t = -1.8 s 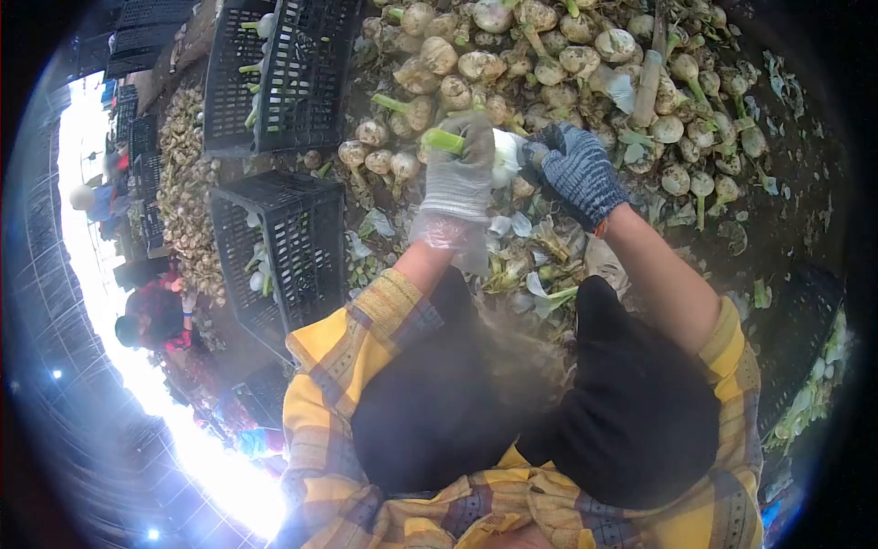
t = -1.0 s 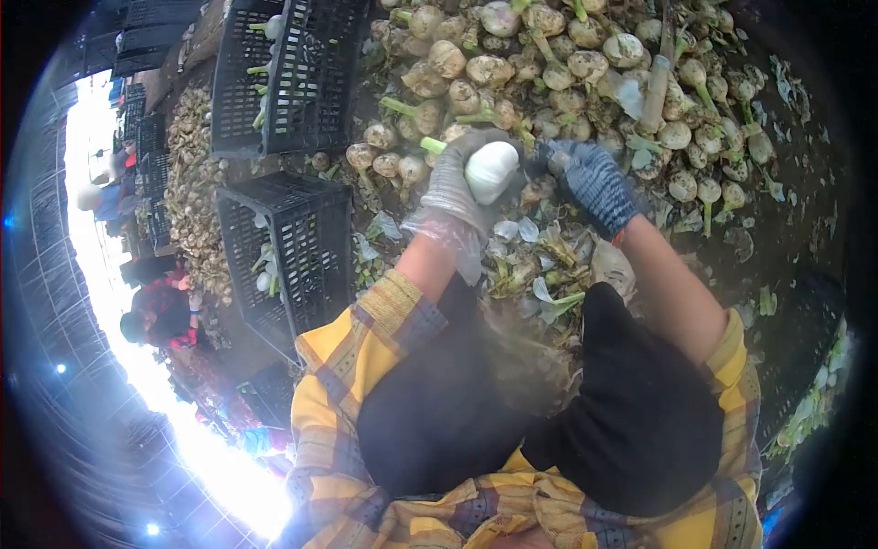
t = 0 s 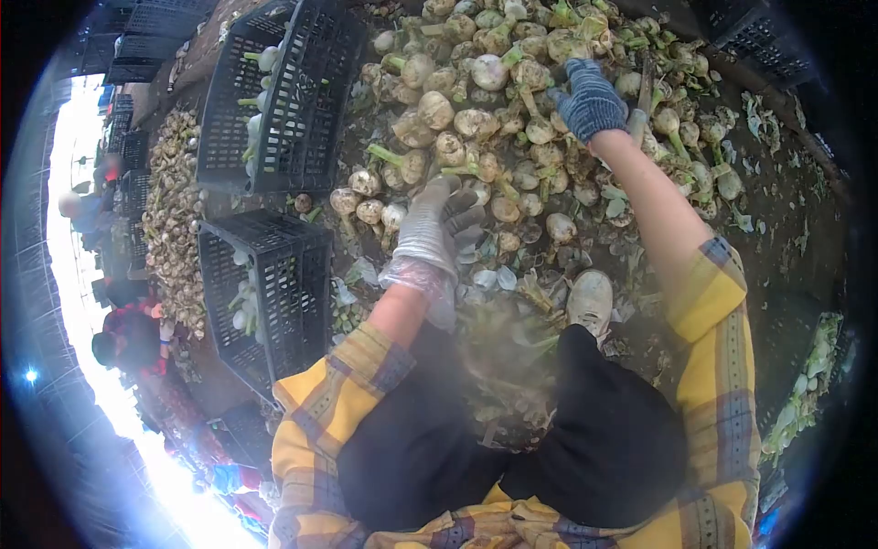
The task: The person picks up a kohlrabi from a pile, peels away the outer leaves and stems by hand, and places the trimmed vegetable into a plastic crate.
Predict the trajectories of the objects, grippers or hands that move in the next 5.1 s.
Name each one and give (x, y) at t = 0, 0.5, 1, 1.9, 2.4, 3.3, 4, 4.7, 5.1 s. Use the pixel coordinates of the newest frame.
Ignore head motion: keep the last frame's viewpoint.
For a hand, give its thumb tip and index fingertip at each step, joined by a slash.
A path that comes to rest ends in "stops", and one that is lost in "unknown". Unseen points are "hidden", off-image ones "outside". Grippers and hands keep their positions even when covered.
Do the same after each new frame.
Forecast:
pale bulb with green stalk: (569, 49) (501, 224) (505, 225) (500, 232) (507, 223) (509, 221) (466, 227) (491, 239) (480, 223)
left hand: (443, 182)/(452, 183) (492, 190)/(491, 172) (497, 204)/(497, 192) (494, 195)/(502, 205) (499, 199)/(506, 211) (500, 204)/(505, 204) (433, 174)/(464, 191) (483, 191)/(497, 200) (466, 181)/(474, 182)
right hand: (555, 89)/(566, 65) (537, 193)/(526, 191) (513, 217)/(514, 223) (519, 228)/(521, 216) (531, 212)/(531, 209) (533, 220)/(540, 207) (523, 244)/(539, 208) (508, 243)/(502, 241) (531, 220)/(530, 218)

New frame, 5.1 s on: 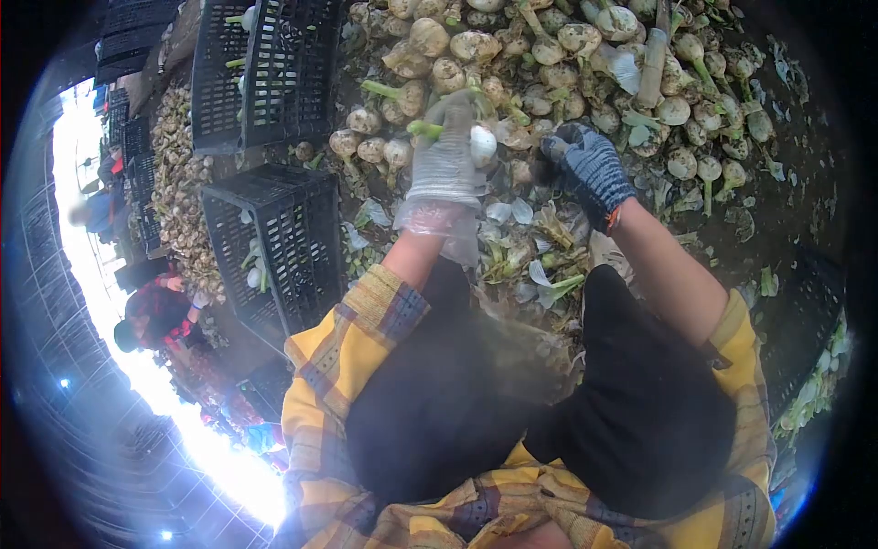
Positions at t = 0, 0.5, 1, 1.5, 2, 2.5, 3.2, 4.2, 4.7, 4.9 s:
pale bulb with green stalk: (479, 145) (499, 168) (488, 156) (489, 162) (490, 160) stops
left hand: (459, 100)/(472, 103) (486, 114)/(504, 105) (505, 121)/(507, 113) (466, 104)/(492, 111) (467, 107)/(486, 121) (464, 102)/(486, 117) (468, 106)/(483, 119) (477, 110)/(488, 120) (472, 112)/(483, 106) (473, 105)/(487, 107)
right hand: (543, 144)/(543, 143) (512, 174)/(498, 167) (511, 167)/(518, 172) (512, 177)/(501, 169) (515, 171)/(503, 169) (511, 185)/(497, 164) (519, 152)/(515, 153) (523, 152)/(530, 141) (539, 137)/(526, 146) (518, 161)/(518, 148)

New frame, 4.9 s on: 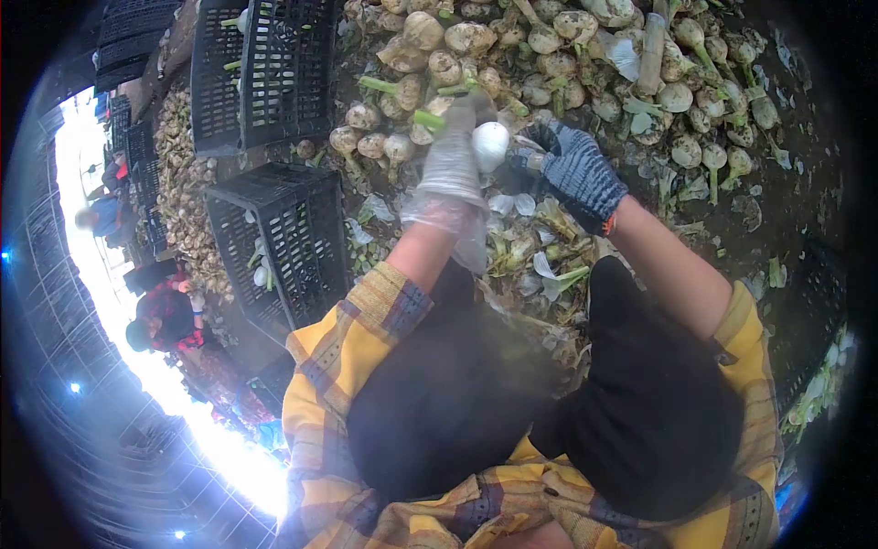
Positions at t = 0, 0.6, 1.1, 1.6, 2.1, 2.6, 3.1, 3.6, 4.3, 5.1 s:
pale bulb with green stalk: (488, 145) (489, 150) (495, 149) (489, 147) (477, 137) (498, 153) (488, 157) (480, 154) (480, 151) (271, 201)
small paring knife: (532, 156) (534, 156) (535, 160) (533, 165) (533, 156) (533, 146) (534, 146) (528, 177) (522, 167) hidden
left hand: (466, 97)/(482, 99) (469, 110)/(484, 104) (464, 103)/(503, 121) (461, 106)/(500, 122) (453, 101)/(480, 117) (482, 103)/(507, 120) (467, 109)/(497, 123) (460, 115)/(486, 120) (447, 110)/(481, 120) (241, 179)/(262, 170)
right hand: (514, 152)/(515, 139) (510, 146)/(501, 144) (506, 157)/(509, 146) (504, 162)/(503, 149) (526, 156)/(531, 142) (499, 175)/(489, 151) (512, 147)/(495, 147) (512, 160)/(512, 137) (498, 165)/(499, 156) (521, 146)/(531, 125)

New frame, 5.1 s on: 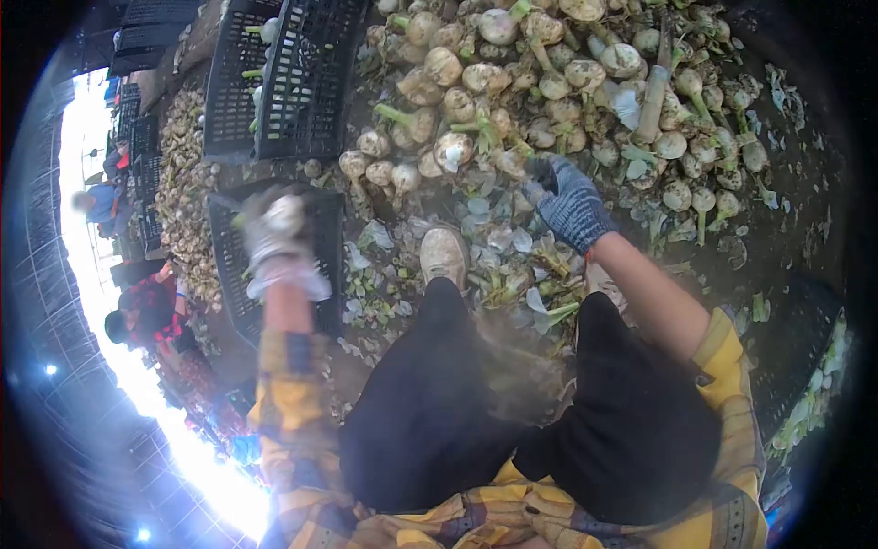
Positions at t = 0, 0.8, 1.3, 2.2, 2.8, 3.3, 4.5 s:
pale bulb with short stalk: (584, 75) (508, 151) (506, 178) (511, 190) (517, 190) (512, 196) (477, 168)
left hand: (257, 189)/(277, 183) (490, 132)/(487, 127) (491, 149)/(498, 134) (521, 167)/(495, 156) (515, 169)/(503, 162) (507, 171)/(519, 174) (456, 140)/(474, 152)
right hand: (526, 187)/(536, 167) (519, 143)/(514, 121) (517, 182)/(506, 171) (530, 179)/(530, 176) (535, 171)/(538, 172) (535, 177)/(530, 184) (569, 160)/(557, 156)

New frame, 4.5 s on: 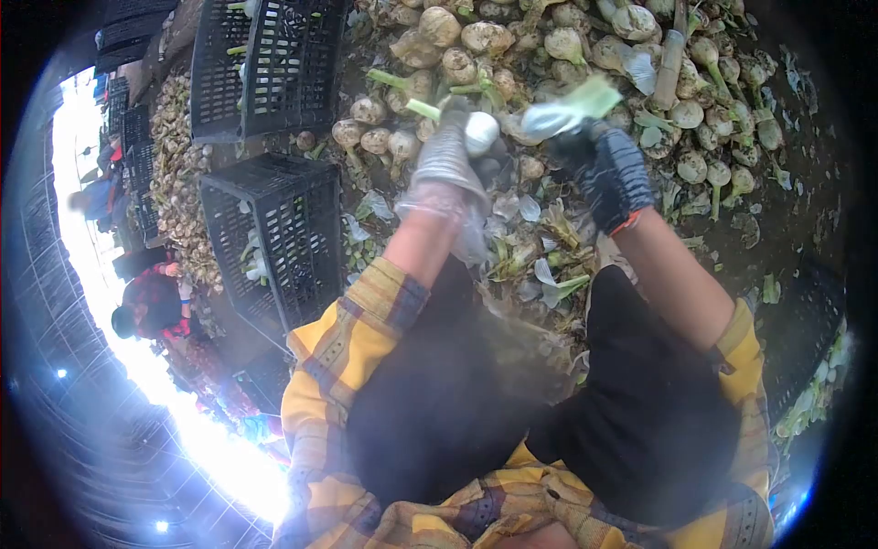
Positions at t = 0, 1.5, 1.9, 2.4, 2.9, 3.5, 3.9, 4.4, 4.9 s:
pale bulb with short stalk: (480, 132) (484, 147) (499, 158) (505, 157) (465, 147) hidden hidden hidden hidden
round pale bulb with green stalk: (562, 44) (562, 44) (562, 44) (562, 44) (562, 44) (562, 44) (509, 140) (513, 149) (506, 154)
small paring knife: hidden hidden (534, 164) (538, 160) hidden hidden hidden (549, 148) (542, 162)
left hand: (457, 102)/(477, 115) (462, 110)/(470, 103) (495, 115)/(508, 111) (478, 111)/(488, 113) (429, 118)/(456, 114) (186, 228)/(184, 239) (501, 103)/(506, 102) (515, 130)/(503, 113) (472, 112)/(504, 127)
right hand: (583, 124)/(569, 119) (550, 149)/(550, 154) (511, 157)/(524, 175) (531, 155)/(541, 152) (534, 184)/(539, 165) (591, 85)/(600, 64) (565, 111)/(551, 114) (529, 147)/(525, 148) (530, 146)/(539, 147)

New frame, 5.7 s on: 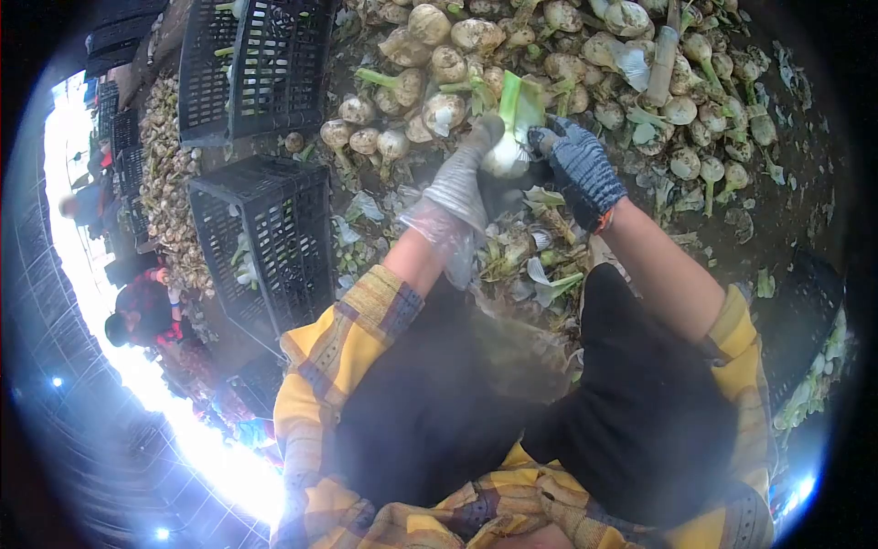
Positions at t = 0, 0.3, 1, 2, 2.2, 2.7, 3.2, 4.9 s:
round pale bulb with green stalk: (505, 154) (509, 158) (500, 157) (461, 154) (486, 165) (492, 165) (489, 155) (192, 234)
left hand: (497, 121)/(505, 131) (500, 127)/(512, 135) (515, 145)/(500, 127) (425, 100)/(460, 112) (472, 120)/(497, 125) (492, 125)/(495, 118) (469, 117)/(470, 109) (222, 208)/(216, 206)
right hand: (532, 136)/(530, 144) (534, 154)/(529, 147) (534, 154)/(537, 141) (516, 167)/(530, 139) (494, 149)/(503, 167) (511, 167)/(513, 173) (550, 146)/(553, 141) (541, 183)/(552, 161)

